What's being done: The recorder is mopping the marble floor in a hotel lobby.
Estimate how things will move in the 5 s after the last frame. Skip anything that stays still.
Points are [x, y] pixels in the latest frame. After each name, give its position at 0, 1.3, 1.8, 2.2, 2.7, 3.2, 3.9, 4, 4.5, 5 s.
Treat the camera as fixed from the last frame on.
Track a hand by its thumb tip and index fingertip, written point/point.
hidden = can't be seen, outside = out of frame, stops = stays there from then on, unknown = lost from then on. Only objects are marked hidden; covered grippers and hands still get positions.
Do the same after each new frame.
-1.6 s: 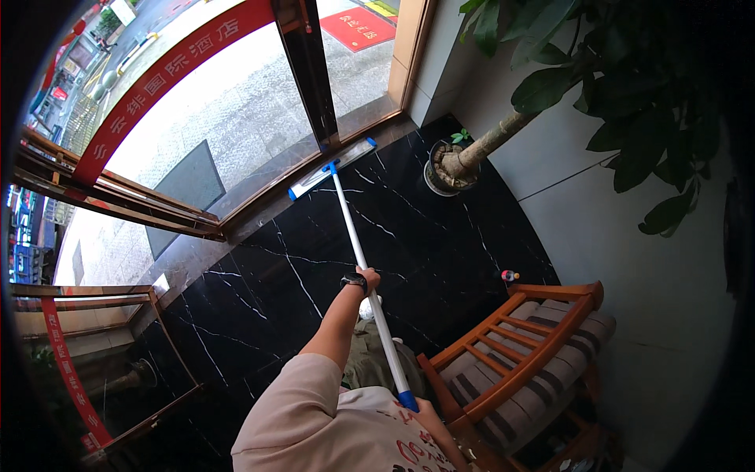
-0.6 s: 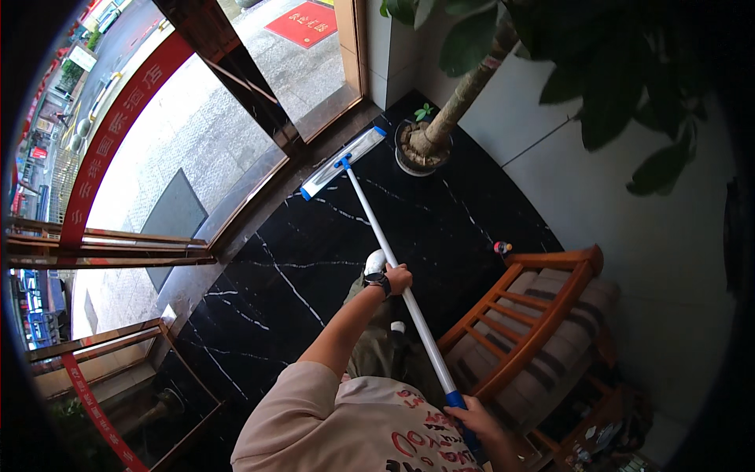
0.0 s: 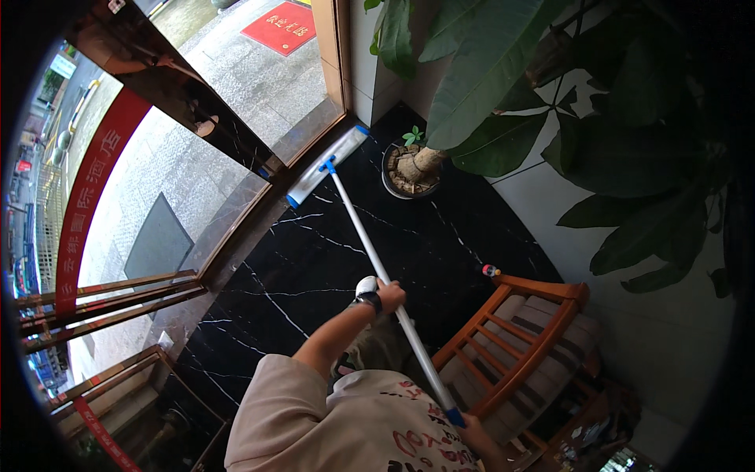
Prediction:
blue and white flat mop: [370, 253] [392, 267] [393, 228] [400, 213] [383, 190] [341, 216] [361, 208] [362, 219] [342, 287] [344, 269]
left hand: [390, 307]/[396, 304] [401, 315]/[406, 313] [398, 272]/[401, 271] [410, 259]/[410, 253] [400, 247]/[402, 244] [339, 293]/[343, 286] [359, 262]/[364, 264] [363, 271]/[369, 273] [369, 343]/[369, 341] [359, 319]/[361, 318]
right hand: [448, 426]/[450, 424] [446, 434]/[443, 431] [450, 415]/[448, 413] [473, 423]/[453, 402] [449, 415]/[438, 400] [280, 420]/[289, 426] [330, 395]/[340, 391] [346, 408]/[356, 400] outside/[399, 469] [399, 449]/[401, 447]

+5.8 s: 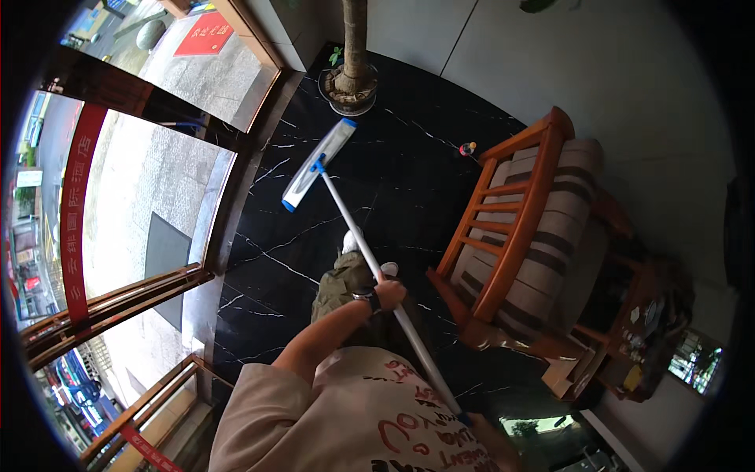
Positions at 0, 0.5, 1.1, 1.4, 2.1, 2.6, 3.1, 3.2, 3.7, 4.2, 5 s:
blue and white flat mop: [363, 248] [440, 235] [446, 148] [442, 112] [421, 101] [412, 125] [419, 111] [419, 111] [444, 151] [447, 226] [430, 239]
left hand: [390, 300]/[391, 295] [442, 288]/[443, 289] [433, 202]/[433, 206] [419, 161]/[421, 163] [395, 148]/[396, 149] [392, 173]/[390, 175] [395, 156]/[392, 157] [397, 155]/[393, 155] [421, 204]/[424, 205] [443, 283]/[444, 284] [430, 305]/[430, 307]
right hand: [453, 423]/[455, 420] [447, 430]/[449, 423] [433, 332]/[430, 323] [417, 253]/[415, 249] [369, 244]/[363, 246] [354, 288]/[350, 284] [362, 247]/[358, 250] [363, 240]/[358, 243] [411, 325]/[408, 324] [452, 423]/[453, 420] [452, 447]/[449, 438]

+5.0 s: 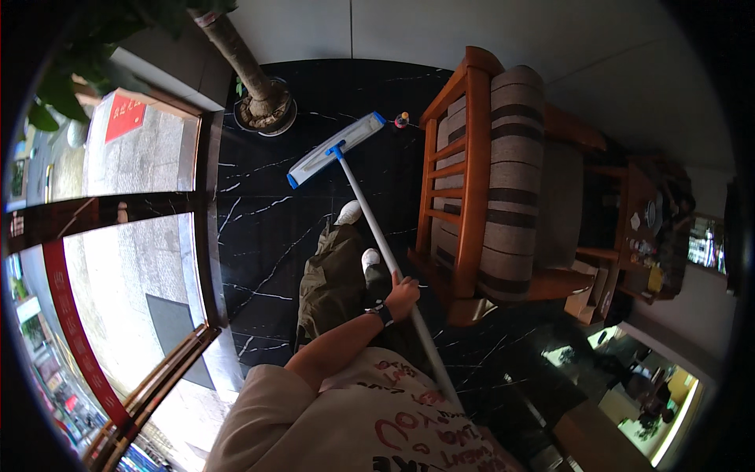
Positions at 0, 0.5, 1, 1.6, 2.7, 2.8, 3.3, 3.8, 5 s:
blue and white flat mop: [380, 237] [374, 161] [398, 206] [395, 288] [377, 345] [400, 349] [410, 368] [322, 398] [429, 403]
left hand: [409, 297]/[409, 299] [393, 225]/[397, 225] [420, 252]/[425, 248] [448, 320]/[452, 317] [419, 353]/[419, 350] [447, 362]/[448, 359] [477, 375]/[477, 374] [359, 386]/[358, 383] [487, 399]/[487, 397]
right hand: [468, 433]/[464, 424] [445, 368]/[443, 365] [492, 377]/[494, 373] [535, 425]/[540, 418] [496, 427]/[502, 425] [524, 429]/[531, 425] [559, 431]/[567, 426] [438, 438]/[445, 430] [566, 428]/[573, 423]

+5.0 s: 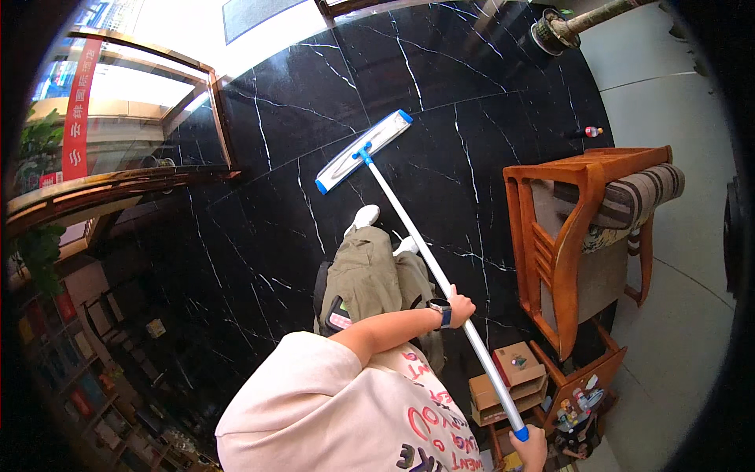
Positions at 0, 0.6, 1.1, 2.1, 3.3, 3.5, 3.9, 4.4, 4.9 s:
blue and white flat mop: [420, 242] [334, 155] [387, 224] [506, 220] [545, 181] [546, 184] [519, 244] [465, 322] [438, 290]
left hand: [458, 316]/[460, 314] [358, 197]/[357, 196] [404, 271]/[412, 272] [495, 270]/[495, 272] [527, 227]/[527, 228] [527, 228]/[527, 230] [498, 293]/[501, 294] [465, 391]/[474, 380] [445, 328]/[448, 324]
right hand: [512, 436]/[522, 437] [389, 324]/[406, 326] [438, 401]/[447, 402] [480, 400]/[483, 400] [517, 362]/[519, 360] [519, 361]/[523, 357] [494, 429]/[498, 420] outside [477, 437]/[484, 434]

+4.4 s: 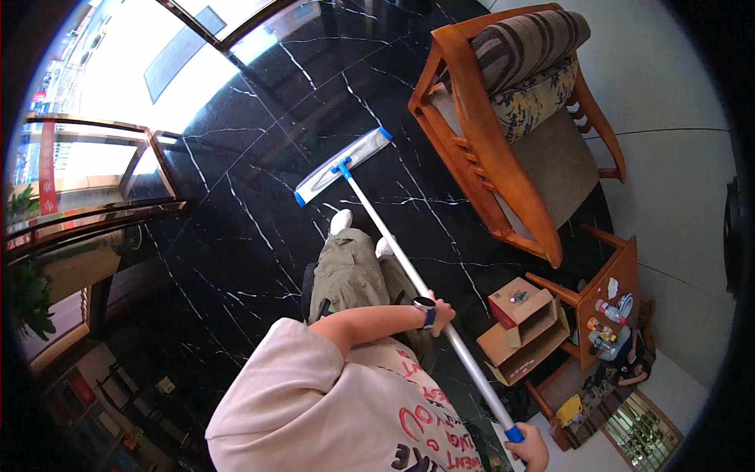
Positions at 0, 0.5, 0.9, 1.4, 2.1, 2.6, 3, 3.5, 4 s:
blue and white flat mop: [393, 244] [344, 216] [254, 191] [319, 289] [303, 309] [230, 284] [280, 328] [353, 378] [303, 351]
left hand: [436, 331]/[443, 317] [379, 262]/[381, 257] [282, 218]/[285, 214] [359, 328]/[359, 321] [359, 357]/[359, 353] [266, 297]/[263, 297] [311, 344]/[312, 338] [404, 410]/[402, 404] [353, 361]/[350, 358]
right hand: [506, 443]/[511, 435] [457, 380]/[467, 373] [317, 328]/[327, 319] [417, 426]/[423, 425] [417, 447]/[430, 448] [291, 401]/[305, 397] [360, 437]/[370, 433] outside [446, 431]/[444, 428]

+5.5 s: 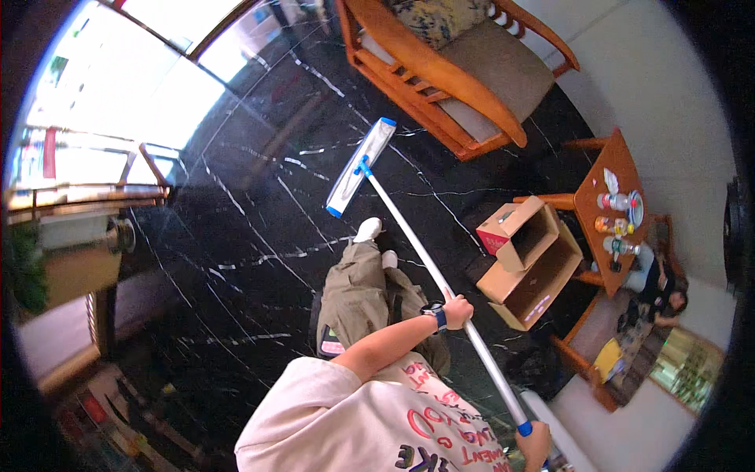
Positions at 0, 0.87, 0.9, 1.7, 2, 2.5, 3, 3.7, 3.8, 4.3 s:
blue and white flat mop: [423, 256] [361, 154] [368, 157] [463, 270] [451, 233] [377, 118] [368, 143] [466, 254] [461, 255] [407, 186]
left hand: [457, 323]/[463, 319] [378, 198]/[381, 196] [381, 207]/[387, 204] [479, 326]/[484, 318] [461, 275]/[465, 271] [390, 158]/[392, 147] [400, 199]/[398, 185] [491, 302]/[493, 299] [484, 300]/[487, 298] [431, 227]/[434, 208]
right hand: [519, 431]/[528, 432] [441, 287]/[453, 291] [450, 297]/[461, 300] [544, 410]/[555, 403] [540, 365]/[550, 360] [459, 207]/[467, 207] [458, 245]/[465, 243] [564, 382]/[570, 380] [556, 380]/[563, 377] [506, 288]/[513, 287]

